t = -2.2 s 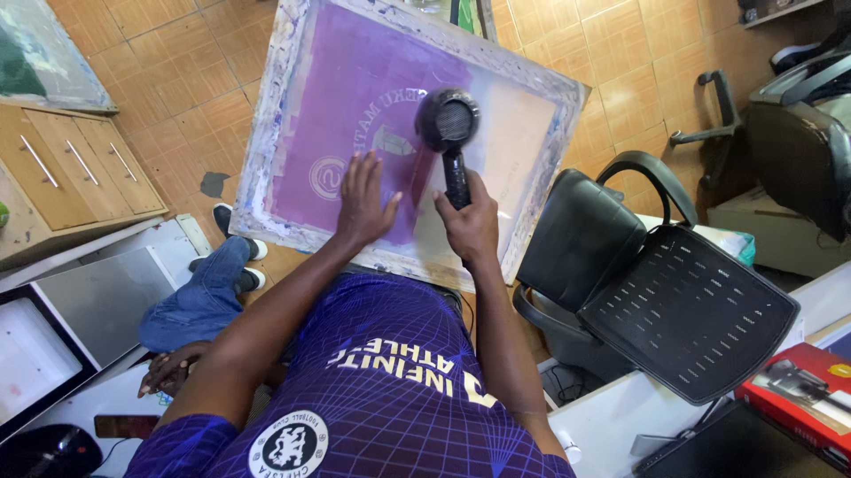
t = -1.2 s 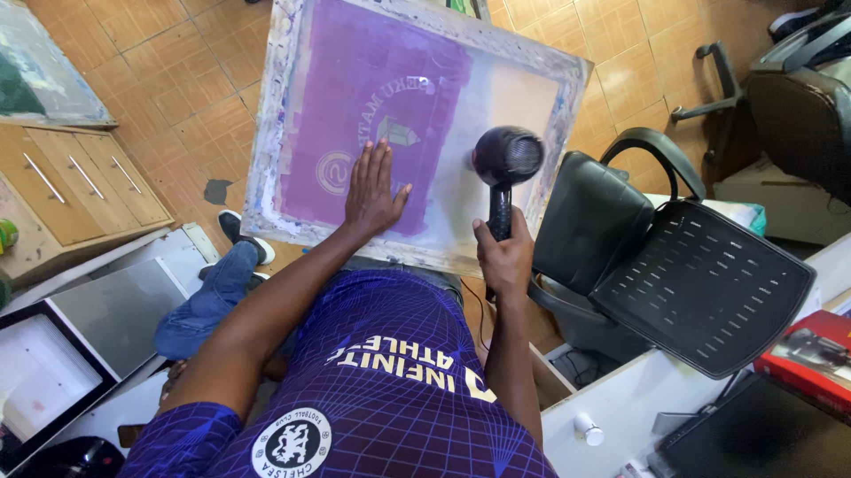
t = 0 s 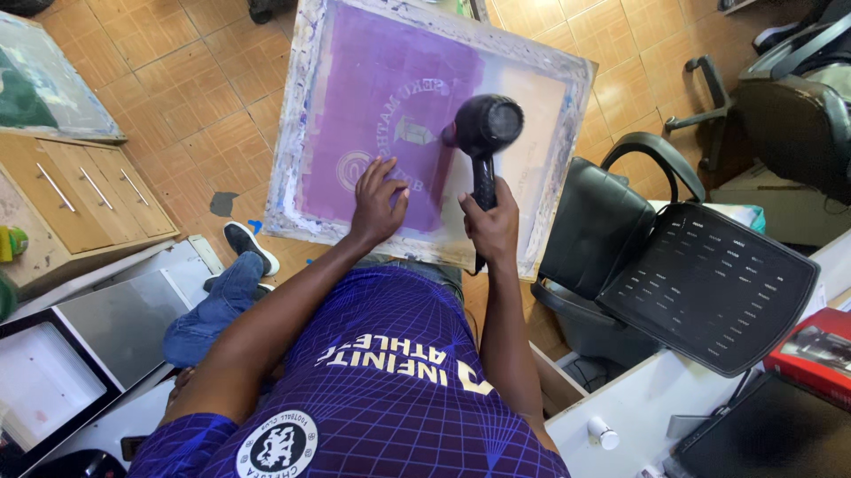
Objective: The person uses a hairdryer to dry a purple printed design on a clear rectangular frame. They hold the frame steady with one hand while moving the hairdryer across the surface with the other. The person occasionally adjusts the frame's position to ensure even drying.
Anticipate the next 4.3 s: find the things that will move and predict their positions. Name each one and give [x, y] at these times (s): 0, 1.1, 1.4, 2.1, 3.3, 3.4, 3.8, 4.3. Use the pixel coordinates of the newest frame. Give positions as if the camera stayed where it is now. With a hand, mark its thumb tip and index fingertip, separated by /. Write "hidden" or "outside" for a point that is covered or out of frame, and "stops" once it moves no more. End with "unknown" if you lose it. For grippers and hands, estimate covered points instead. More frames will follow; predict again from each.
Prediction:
black hairdryer: [485, 134] [505, 142] [484, 122] [509, 147] [518, 122] [540, 122] [595, 118] [588, 93]
left hand: [405, 194]/[405, 186] [424, 215]/[425, 194] [422, 214]/[421, 189] [423, 212]/[415, 177] [427, 183]/[417, 148] [429, 178]/[418, 142] [433, 171]/[413, 132] [432, 177]/[409, 139]
right hand: [462, 197]/[471, 194] [474, 200]/[481, 201] [461, 184]/[469, 183] [482, 205]/[488, 204] [491, 179]/[498, 169] [509, 176]/[518, 166] [555, 169]/[563, 168] [552, 148]/[561, 149]

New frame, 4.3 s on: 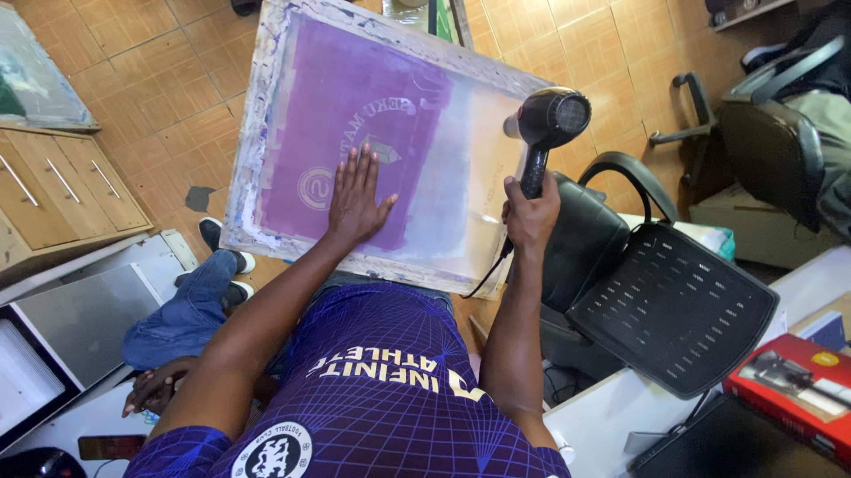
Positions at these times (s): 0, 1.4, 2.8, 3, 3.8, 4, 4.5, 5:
black hairdryer: [548, 127] [513, 68] [517, 105] [511, 109] [495, 142] [490, 140] [536, 139] [551, 127]
left hand: [396, 196]/[375, 156] [397, 204]/[373, 163] [396, 204]/[373, 162] [394, 202]/[372, 161] [403, 199]/[395, 160] [411, 197]/[406, 158] [424, 224]/[419, 184] [427, 238]/[416, 200]
right hand: [511, 179]/[520, 181] [482, 131]/[493, 134] [485, 166]/[494, 169] [479, 167]/[487, 171] [464, 196]/[470, 197] [459, 195]/[467, 192] [502, 193]/[511, 198] [515, 182]/[526, 183]

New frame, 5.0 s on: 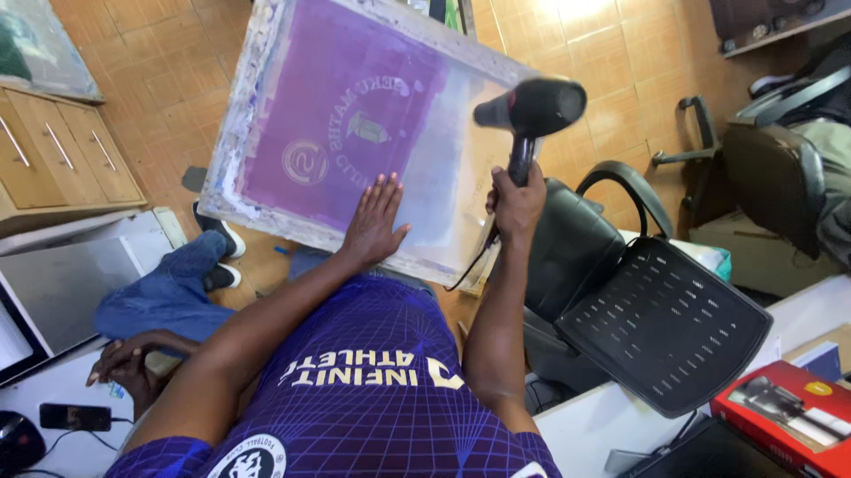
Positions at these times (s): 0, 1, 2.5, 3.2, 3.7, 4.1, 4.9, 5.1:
black hairdryer: [536, 114] [587, 140] [436, 301] [313, 240] [238, 200] [224, 162] [270, 44] [278, 3]
left hand: [408, 227]/[400, 187] [430, 242]/[438, 200] [360, 239]/[372, 198] [251, 181]/[240, 143] [197, 154]/[207, 133] [190, 144]/[206, 125] [264, 113]/[272, 89] [278, 106]/[283, 82]
right hand: [498, 169]/[508, 172] [535, 185]/[545, 187] [385, 327]/[388, 334] [287, 294]/[300, 290] [233, 259]/[253, 229] [223, 231]/[239, 207] [263, 127]/[281, 116] [268, 91]/[290, 71]

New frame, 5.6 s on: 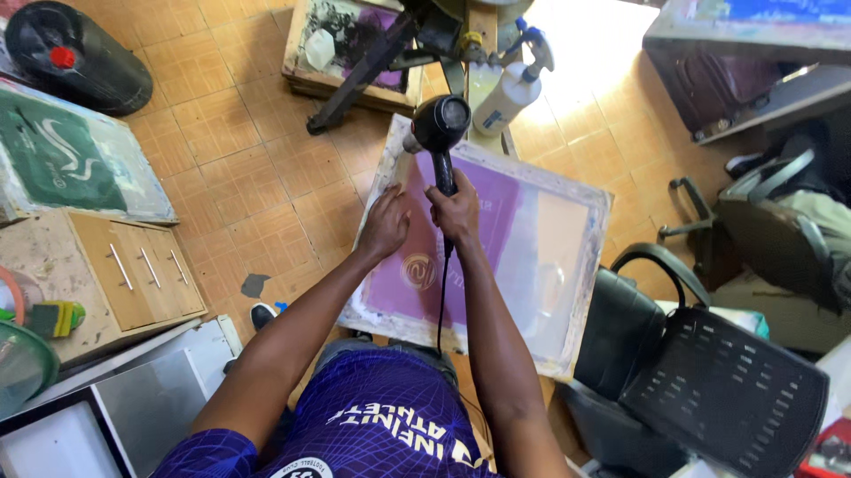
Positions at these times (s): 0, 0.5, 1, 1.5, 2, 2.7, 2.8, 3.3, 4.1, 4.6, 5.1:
black hairdryer: [439, 130] [462, 136] [512, 149] [549, 167] [456, 122] [468, 195] [486, 203] [542, 213] [544, 191] [517, 142] [445, 111]
left hand: [410, 211]/[405, 195] [419, 195]/[413, 176] [440, 187]/[427, 155] [432, 181]/[416, 143] [433, 218]/[413, 184] [412, 225]/[409, 207] [424, 233]/[424, 215] [458, 247]/[460, 224] [463, 225]/[462, 201] [432, 204]/[424, 178] [422, 231]/[403, 200]
right hand: [428, 188]/[435, 184] [444, 189]/[453, 186] [484, 196]/[495, 194] [522, 209]/[529, 209] [437, 175]/[446, 175] [447, 248]/[456, 245] [463, 254]/[470, 254] [504, 256]/[512, 259] [512, 235]/[519, 237] [494, 190]/[507, 185] [431, 167]/[446, 152]

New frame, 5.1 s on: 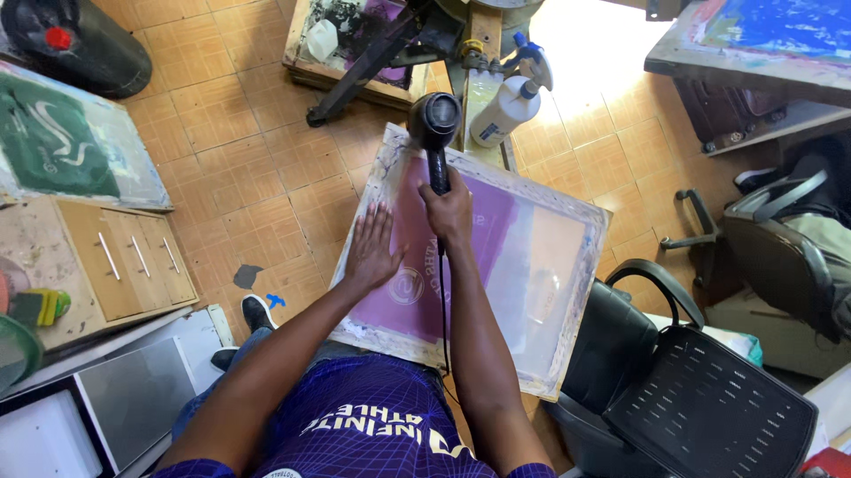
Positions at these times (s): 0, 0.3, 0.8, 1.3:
black hairdryer: [435, 127] [414, 137] [401, 237] [399, 306]
left hand: [408, 246]/[390, 213] [398, 278]/[386, 241] [349, 286]/[339, 255] [352, 284]/[362, 267]
right hand: [418, 185]/[435, 169] [402, 196]/[411, 184] [389, 297]/[399, 286] [389, 363]/[398, 348]

